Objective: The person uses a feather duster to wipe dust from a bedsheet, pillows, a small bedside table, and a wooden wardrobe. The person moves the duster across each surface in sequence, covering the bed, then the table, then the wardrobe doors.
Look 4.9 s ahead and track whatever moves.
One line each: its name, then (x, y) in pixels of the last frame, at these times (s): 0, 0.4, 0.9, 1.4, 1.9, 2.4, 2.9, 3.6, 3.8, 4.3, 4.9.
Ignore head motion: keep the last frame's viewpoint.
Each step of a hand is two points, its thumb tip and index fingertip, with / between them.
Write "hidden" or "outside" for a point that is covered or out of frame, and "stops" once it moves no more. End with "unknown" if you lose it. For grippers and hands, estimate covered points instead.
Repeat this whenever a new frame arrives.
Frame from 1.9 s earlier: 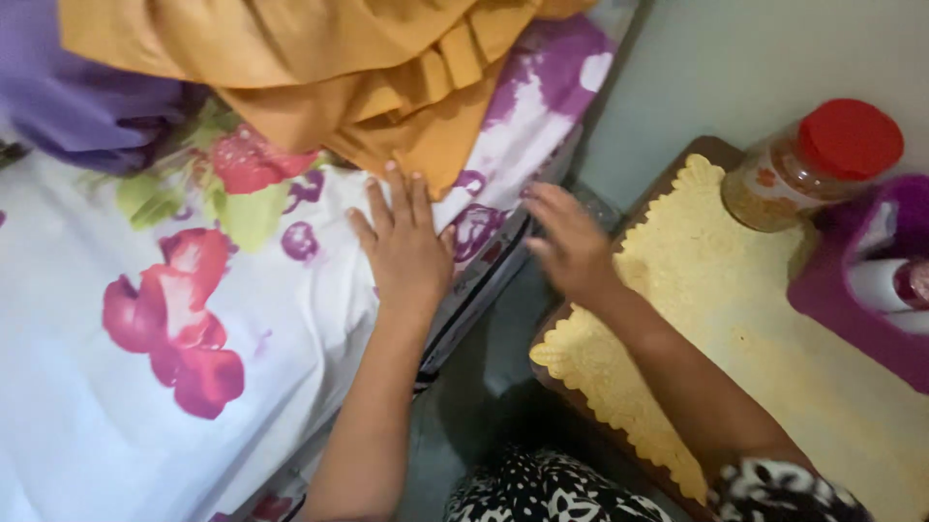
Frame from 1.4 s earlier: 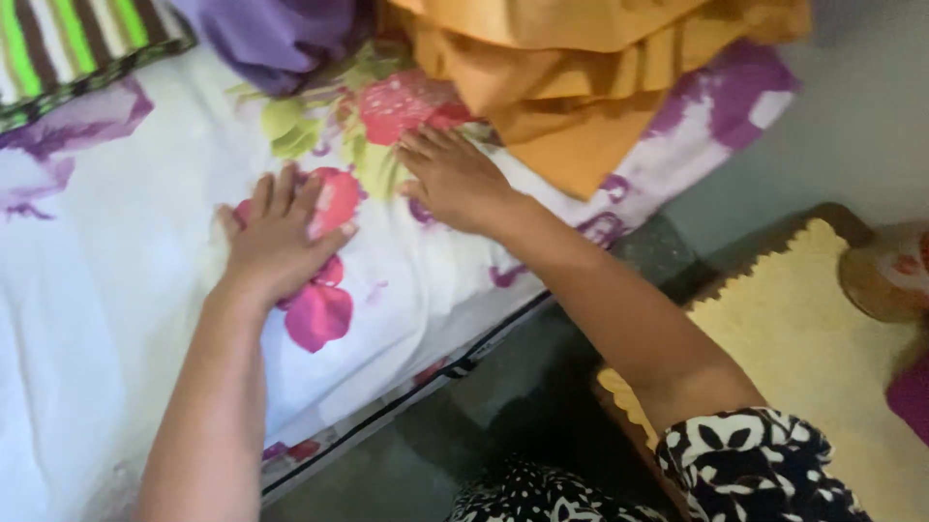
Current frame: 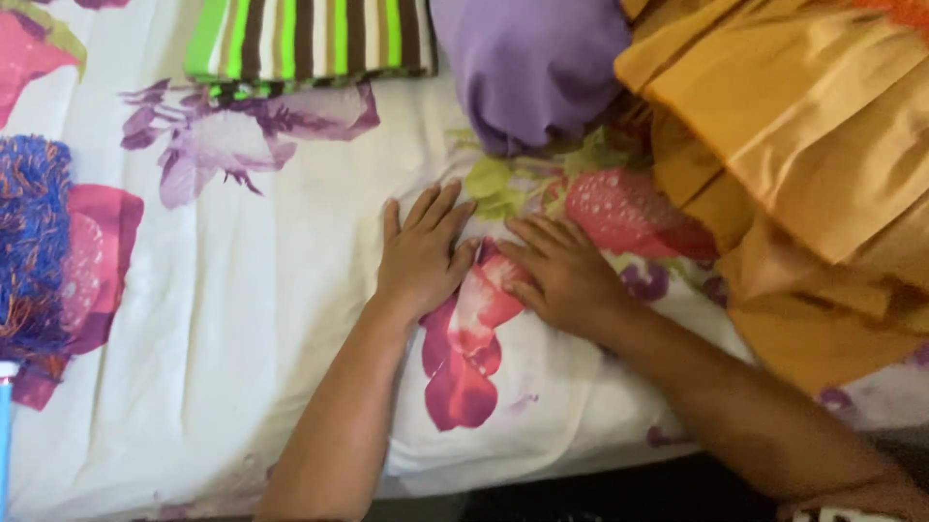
blue feather duster: (22, 283) (22, 283) (33, 265) (345, 136) (351, 148) (339, 156) (333, 127) (353, 172) (380, 148) (370, 163) (343, 156)
left hand: (473, 244)/(471, 206) (401, 216)/(395, 183) (50, 341)/(40, 351) (353, 216)/(347, 196) (330, 235)/(313, 208) (339, 233)/(310, 197) (331, 229)/(302, 189) (340, 231)/(309, 193) (350, 226)/(312, 181) (358, 232)/(315, 181) (369, 229)/(312, 190)
right hand: (506, 285)/(498, 245) (409, 272)/(430, 213) (360, 258)/(392, 197) (378, 251)/(359, 216) (416, 234)/(419, 245) (414, 228)/(402, 188) (404, 210)/(395, 173) (436, 237)/(418, 206) (452, 230)/(440, 202) (446, 236)/(439, 206) (415, 232)/(407, 204)

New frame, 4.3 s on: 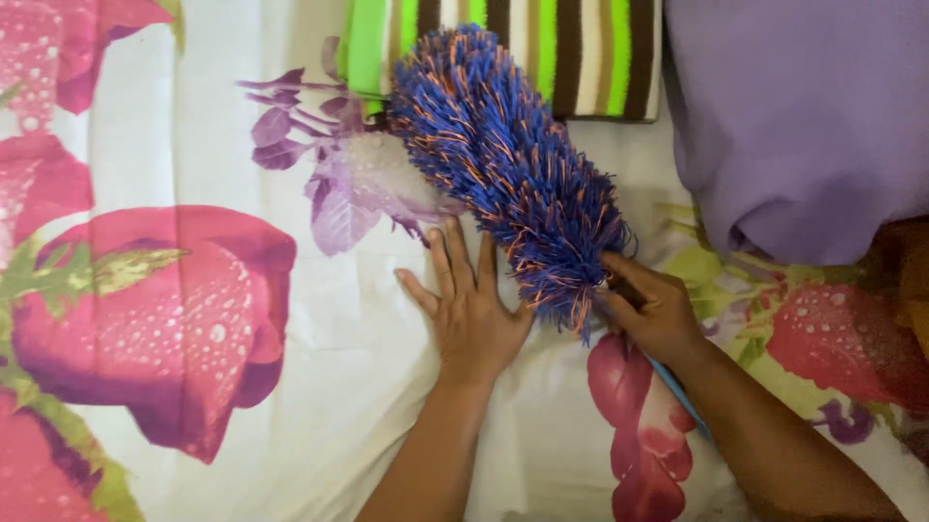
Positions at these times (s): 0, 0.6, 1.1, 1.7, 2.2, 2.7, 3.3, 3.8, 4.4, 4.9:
blue feather duster: (520, 188) (512, 198) (523, 273) (529, 319) (563, 332) (816, 433) (661, 372) (611, 266) (523, 179) (447, 210)
left hand: (529, 300)/(486, 235) (540, 297)/(484, 248) (516, 321)/(485, 268) (510, 426)/(482, 352) (489, 481)/(465, 393) (476, 494)/(456, 409) outside/(454, 422) (466, 517)/(429, 425) (377, 503)/(322, 444) (373, 519)/(319, 459)
right hand: (602, 294)/(600, 260) (588, 304)/(583, 272) (580, 375)/(578, 343) (583, 436)/(579, 401) (579, 452)/(588, 418) outside/(735, 507) (639, 479)/(633, 463) (606, 367)/(596, 369) (555, 281)/(549, 262) (495, 302)/(489, 289)

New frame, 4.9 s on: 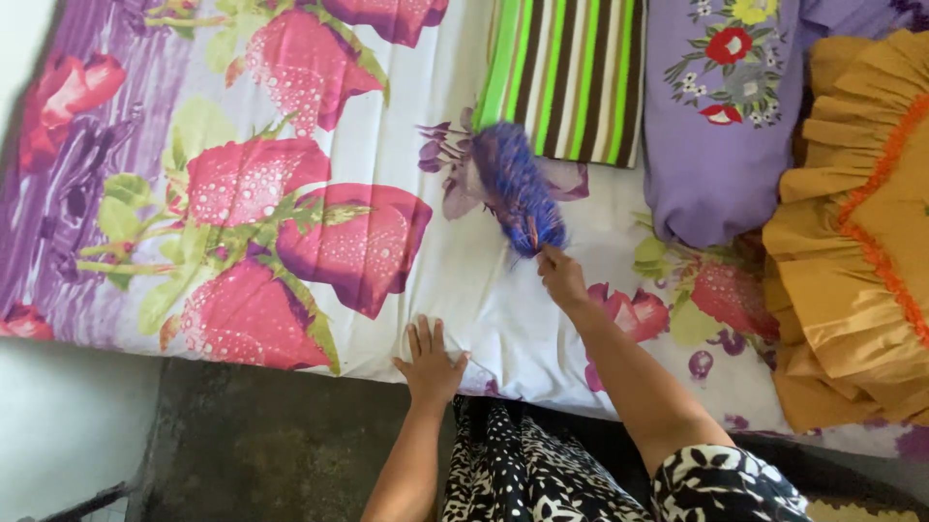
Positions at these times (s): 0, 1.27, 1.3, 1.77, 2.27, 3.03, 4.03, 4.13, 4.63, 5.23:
blue feather duster: (523, 199) (345, 272) (336, 287) (408, 171) (446, 112) (255, 247) (164, 271) (153, 264) (124, 244) (87, 176)
left hand: (466, 352)/(438, 321) (347, 360)/(316, 323) (347, 359)/(316, 323) (327, 343)/(298, 310) (313, 326)/(274, 297) (293, 292)/(256, 275) (190, 311)/(165, 300) (179, 308)/(156, 300) (153, 301)/(110, 288) (160, 302)/(105, 286)
right hand: (541, 260)/(537, 252) (402, 303)/(397, 296) (390, 314)/(386, 305) (425, 221)/(420, 220) (433, 177)/(430, 161) (321, 246)/(309, 245) (224, 284)/(217, 272) (211, 271)/(205, 259) (178, 253)/(175, 241) (129, 220)/(130, 206)

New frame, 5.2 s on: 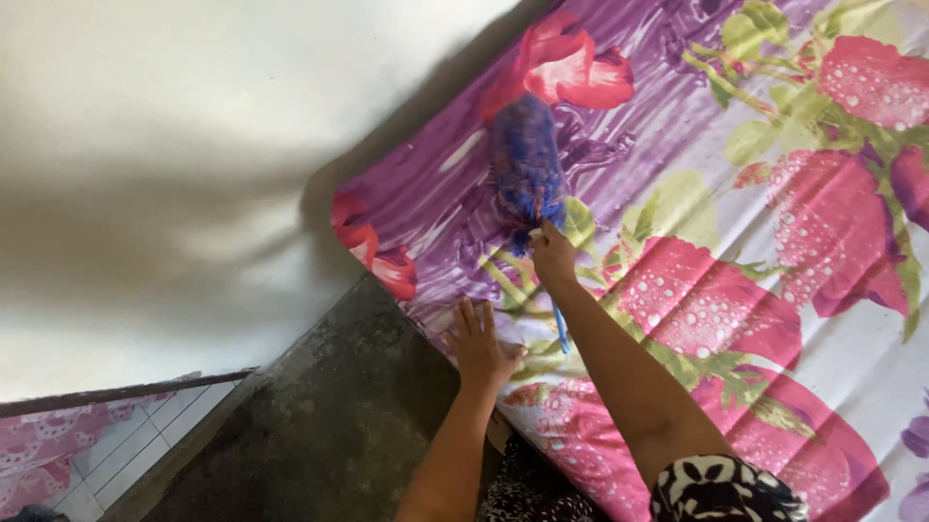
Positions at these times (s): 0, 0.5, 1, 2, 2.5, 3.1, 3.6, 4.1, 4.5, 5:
blue feather duster: (528, 177) (478, 185) (477, 247) (606, 321) (648, 359) (738, 455) outside outside outside outside
left hand: (523, 356)/(487, 304) (521, 356)/(486, 306) (520, 354)/(485, 315) (570, 455)/(572, 402) (588, 433)/(570, 390) (711, 470)/(719, 431) (696, 515)/(727, 471) (687, 518)/(725, 471) (697, 512)/(717, 469) (784, 485)/(834, 442)
right hand: (532, 243)/(535, 226) (497, 262)/(492, 244) (528, 303)/(523, 298) (630, 404)/(633, 386) (661, 448)/(657, 430) outside outside outside outside outside

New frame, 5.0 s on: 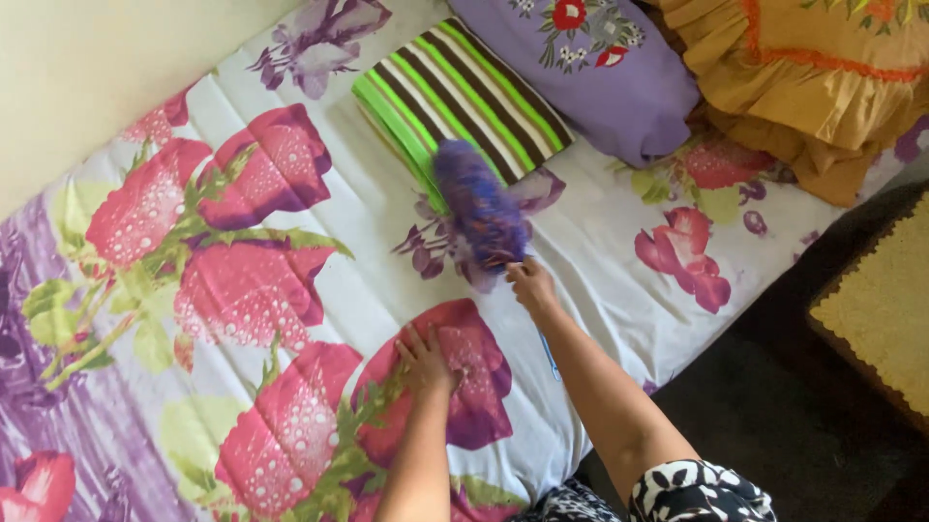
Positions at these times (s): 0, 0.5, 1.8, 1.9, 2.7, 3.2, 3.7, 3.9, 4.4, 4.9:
blue feather duster: (483, 215) (545, 210) (616, 343) (672, 342) (728, 292) (769, 264) (726, 234) (793, 250) (926, 176) outside
left hand: (460, 371)/(427, 324) (463, 367)/(429, 323) (535, 432)/(529, 370) (532, 433)/(527, 370) (632, 365)/(616, 307) (630, 365)/(614, 306) (622, 364)/(606, 303) (620, 361)/(604, 303) (694, 270)/(673, 245) (790, 178)/(774, 117)
right hand: (513, 265)/(513, 264) (554, 268)/(554, 271) (626, 408)/(624, 402) (657, 403)/(650, 406) (706, 360)/(700, 359) (752, 324)/(744, 329) (736, 283)/(728, 291) (780, 306)/(770, 319) (867, 260)/(856, 262) outside/(918, 192)

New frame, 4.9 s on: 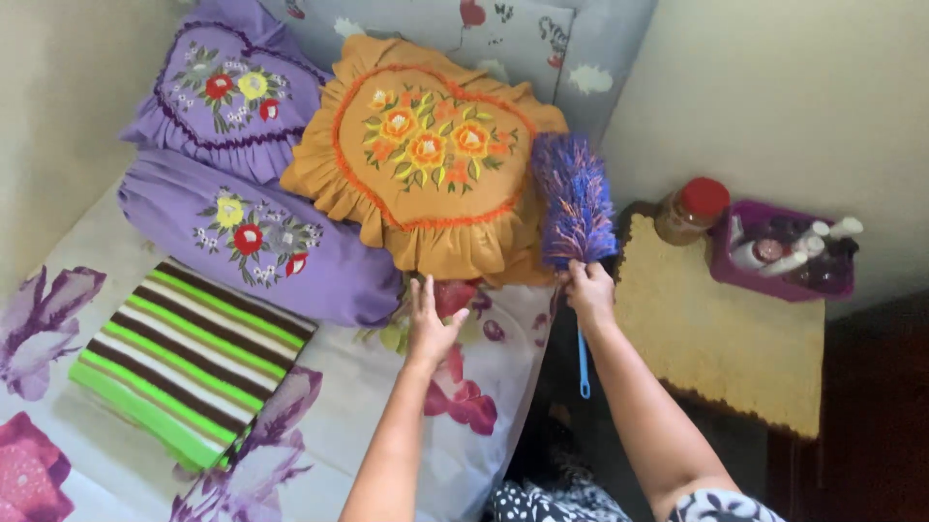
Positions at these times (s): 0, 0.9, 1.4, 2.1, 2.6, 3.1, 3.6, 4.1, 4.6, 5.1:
blue feather duster: (575, 210) (584, 49) (546, 41) outside outside outside outside outside outside outside
left hand: (466, 314)/(428, 274) (497, 233)/(460, 197) (497, 237)/(462, 197) (496, 215)/(459, 186) (465, 133)/(421, 117) (463, 134)/(419, 120) (462, 122)/(417, 114) (463, 130)/(418, 117) (467, 136)/(416, 108) (469, 138)/(415, 108)
right hand: (569, 268)/(567, 275) (608, 132)/(609, 111) (582, 119)/(582, 98) (546, 74)/(550, 79) (488, 56)/(479, 30) (438, 36)/(431, 16) (401, 21)/(391, 2) (364, 29)/(352, 7) (337, 27)/(321, 2) (306, 14)/outside

